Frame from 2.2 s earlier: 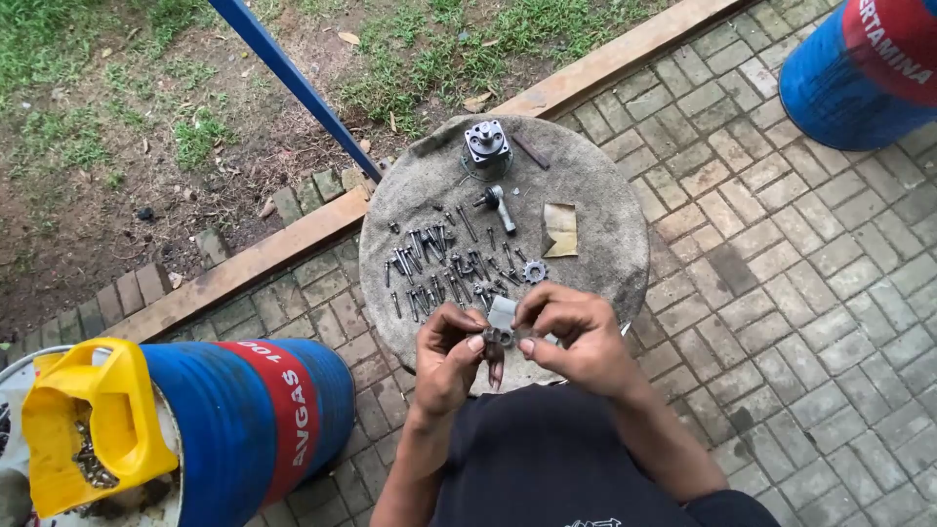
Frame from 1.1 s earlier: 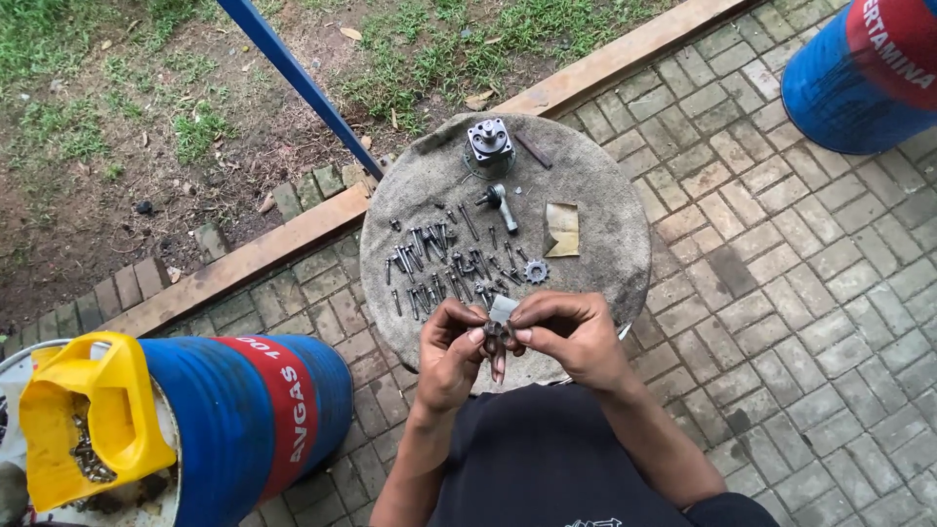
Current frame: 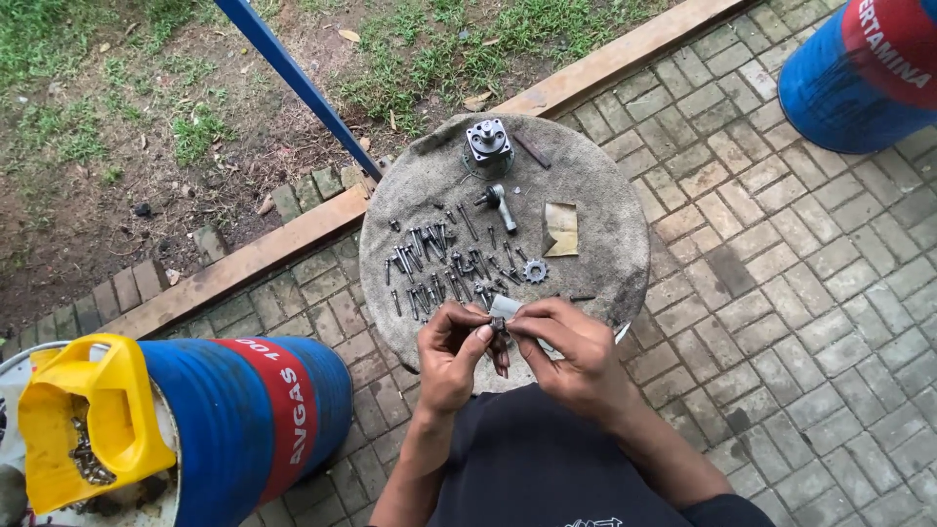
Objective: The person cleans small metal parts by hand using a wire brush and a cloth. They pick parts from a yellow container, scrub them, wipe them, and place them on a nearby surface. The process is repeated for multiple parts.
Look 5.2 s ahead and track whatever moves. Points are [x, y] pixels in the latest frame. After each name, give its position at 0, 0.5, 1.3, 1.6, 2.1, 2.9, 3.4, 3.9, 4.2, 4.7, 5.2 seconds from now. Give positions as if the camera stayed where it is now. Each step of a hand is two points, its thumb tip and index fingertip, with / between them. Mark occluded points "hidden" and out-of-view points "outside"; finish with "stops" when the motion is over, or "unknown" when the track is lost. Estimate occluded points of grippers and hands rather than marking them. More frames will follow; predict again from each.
right hand: [515, 326]/[510, 333] [513, 327]/[511, 337] [518, 325]/[525, 347] [517, 327]/[526, 351] [519, 342]/[533, 361] [510, 338]/[515, 348] [516, 340]/[521, 333] [513, 340]/[521, 346] [510, 348]/[509, 353] [518, 331]/[514, 331] [524, 325]/[531, 313]

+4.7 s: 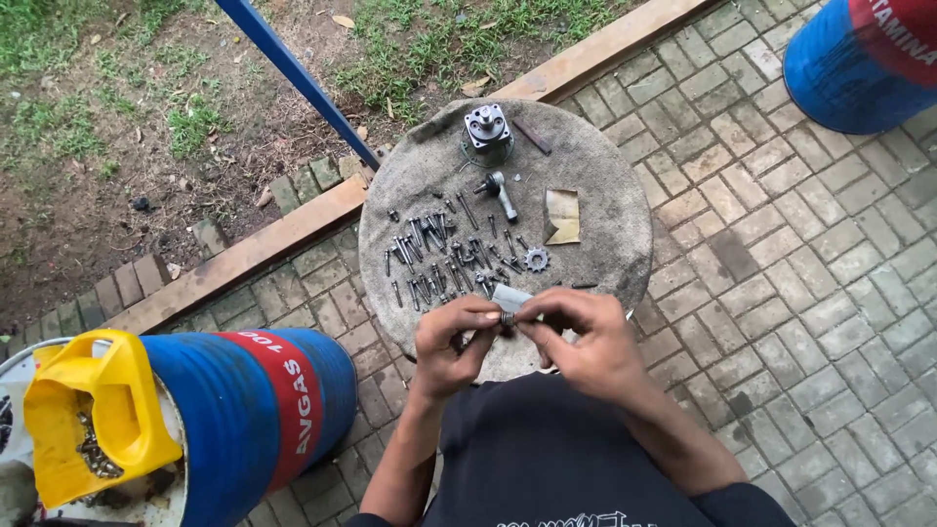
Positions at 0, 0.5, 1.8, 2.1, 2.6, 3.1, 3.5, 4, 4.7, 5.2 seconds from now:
short dark metal bolt fitting: [505, 319] [502, 332] [501, 335] [490, 338] [499, 346] [499, 324] [499, 322] [433, 223] hidden hidden
small scrap of grey sandpaper: [517, 319] [524, 317] [514, 334] [502, 332] [510, 340] [508, 323] [514, 322] [514, 301] [524, 317] hidden
left hand: [507, 321]/[502, 320] [505, 338]/[494, 328] [487, 336]/[497, 341] [484, 338]/[488, 339] [502, 354]/[490, 340] [502, 328]/[500, 327] [491, 326]/[502, 327] [444, 223]/[438, 219] [422, 249]/[429, 252] [422, 332]/[444, 312]
right hand: [524, 325]/[519, 325] [529, 318]/[536, 306] [517, 338]/[512, 341] [507, 335]/[503, 324] [511, 343]/[508, 344] [513, 324]/[506, 325] [519, 325]/[517, 331] [508, 308]/[509, 304] [512, 329]/[518, 323] [405, 417]/[401, 350]

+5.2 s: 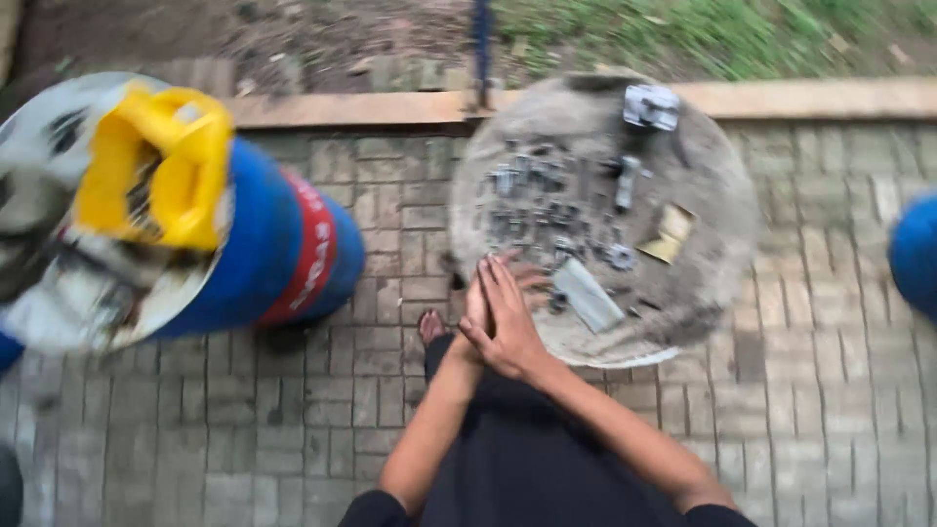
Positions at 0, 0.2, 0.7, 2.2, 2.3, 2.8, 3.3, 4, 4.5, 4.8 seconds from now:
left hand: [496, 260]/[517, 255] [383, 293]/[417, 266] [88, 449]/[51, 399] outside outside outside outside outside outside outside
right hand: [459, 322]/[480, 264] [374, 380]/[372, 294] outside outside/[14, 223] [0, 229]/[21, 213] [84, 192]/[108, 199] [84, 188]/[104, 188] [69, 171]/[74, 172] outside/[1, 215] [8, 207]/[23, 194]

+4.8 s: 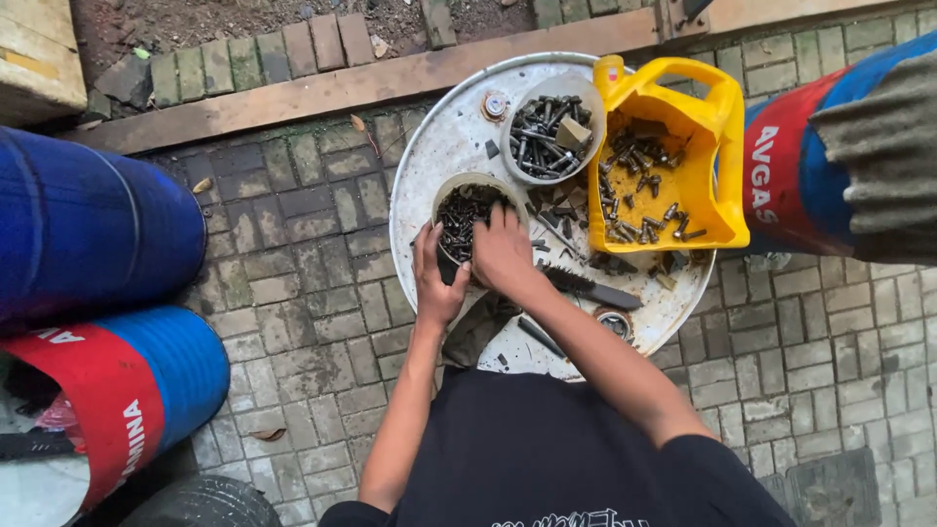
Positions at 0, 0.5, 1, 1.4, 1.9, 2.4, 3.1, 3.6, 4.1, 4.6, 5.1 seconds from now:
steel socket-head bolt: hidden hidden hidden [461, 219] [497, 293] [514, 341] [486, 329] [483, 338] [524, 376] [564, 371] [672, 439]
dirty olive-brown rag: [473, 331] [473, 331] [473, 331] [473, 331] [473, 331] [473, 331] [493, 321] [501, 304] [534, 369] [587, 386] [649, 407]
left hand: [466, 262]/[439, 225] [468, 265]/[439, 223] [466, 263]/[438, 223] [466, 262]/[437, 222] [493, 309]/[478, 291] [511, 361]/[497, 353] [485, 333]/[489, 336] [478, 348]/[490, 351] [516, 387]/[532, 381] [553, 383]/[575, 395] [678, 456]/[662, 468]
right hand: [476, 254]/[483, 235] [477, 264]/[472, 267] [469, 213]/[473, 201] [463, 230]/[460, 217] [501, 294]/[494, 291] [514, 351]/[504, 332] [507, 340]/[510, 324] [526, 321]/[525, 315] [542, 403]/[566, 403] [646, 392]/[630, 390] [710, 458]/[704, 448]

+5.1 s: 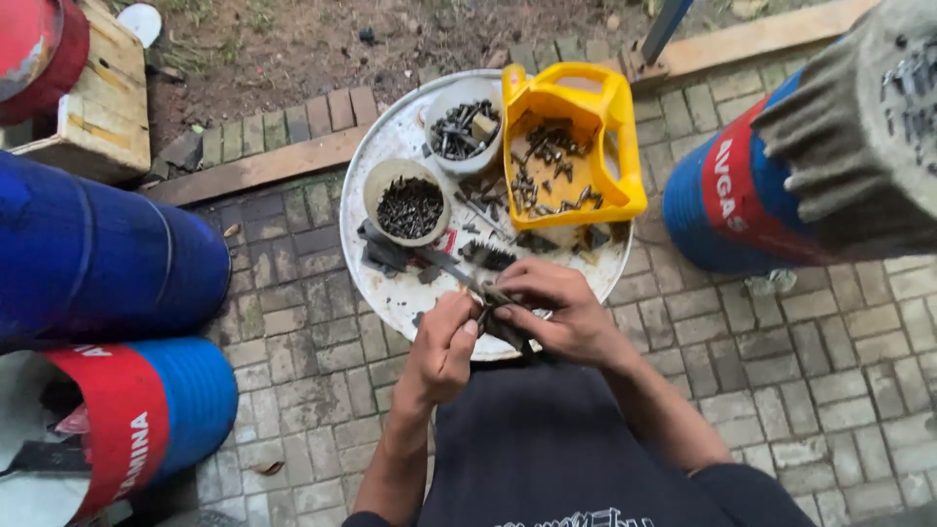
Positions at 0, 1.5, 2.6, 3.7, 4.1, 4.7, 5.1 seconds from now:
steel socket-head bolt: [477, 300] [537, 311] [499, 296] [387, 342] [378, 334] [392, 312] [370, 302]
dirty olive-brown rag: [508, 316] [576, 353] [522, 337] [434, 366] [419, 356] [429, 334] [391, 325]
left hand: [474, 307]/[478, 334] [536, 309]/[532, 326] [483, 297]/[501, 337] [394, 334]/[394, 317] [379, 328]/[370, 321] [389, 308]/[392, 302] [369, 302]/[371, 302]
right hand: [498, 305]/[491, 296] [533, 265]/[538, 299] [520, 289]/[496, 290] [409, 299]/[418, 351] [398, 318]/[399, 339] [433, 271]/[416, 301] [397, 337]/[395, 313]

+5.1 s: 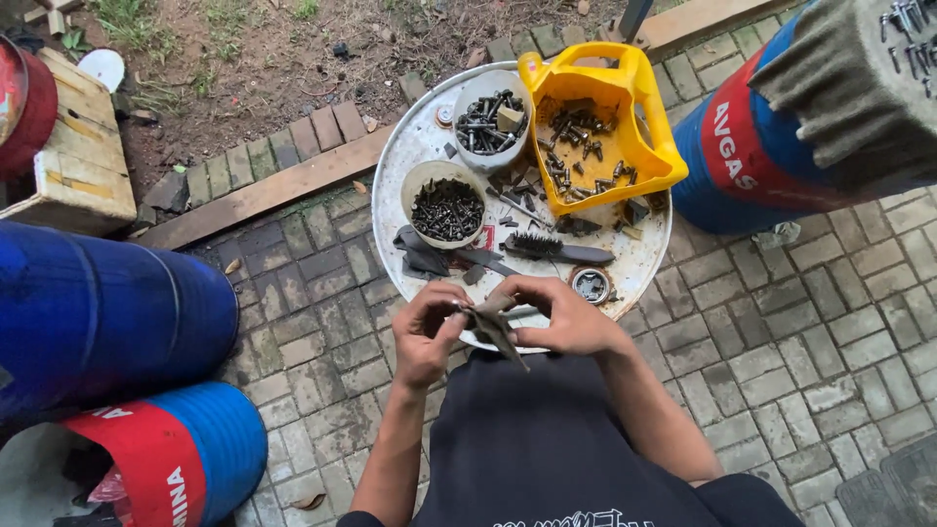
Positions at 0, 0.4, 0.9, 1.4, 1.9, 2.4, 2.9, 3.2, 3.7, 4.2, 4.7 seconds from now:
steel socket-head bolt: [463, 307] [468, 302] [491, 305] [479, 292] [484, 302] [502, 313] [507, 317] [509, 344] [505, 338] [503, 333] [501, 328]
dirty olive-brown rag: [495, 326] [501, 309] [504, 300] [497, 307] [543, 298] [529, 294] [524, 332] [522, 348] [520, 343] [514, 347] [523, 335]
left hand: [462, 308]/[463, 308] [468, 306]/[468, 303] [492, 317]/[492, 310] [479, 298]/[479, 291] [470, 300]/[470, 290] [496, 304]/[492, 302] [507, 320]/[510, 313] [508, 342]/[505, 336] [504, 329]/[512, 329] [509, 339]/[503, 332] [505, 339]/[503, 321]
right hand: [500, 338]/[492, 314] [500, 297]/[515, 307] [512, 280]/[515, 296] [496, 303]/[508, 297] [558, 279]/[568, 281] [537, 323]/[516, 317] [523, 316]/[517, 318] [521, 333]/[515, 334] [518, 330]/[521, 332] [526, 331]/[526, 340] [532, 326]/[529, 329]

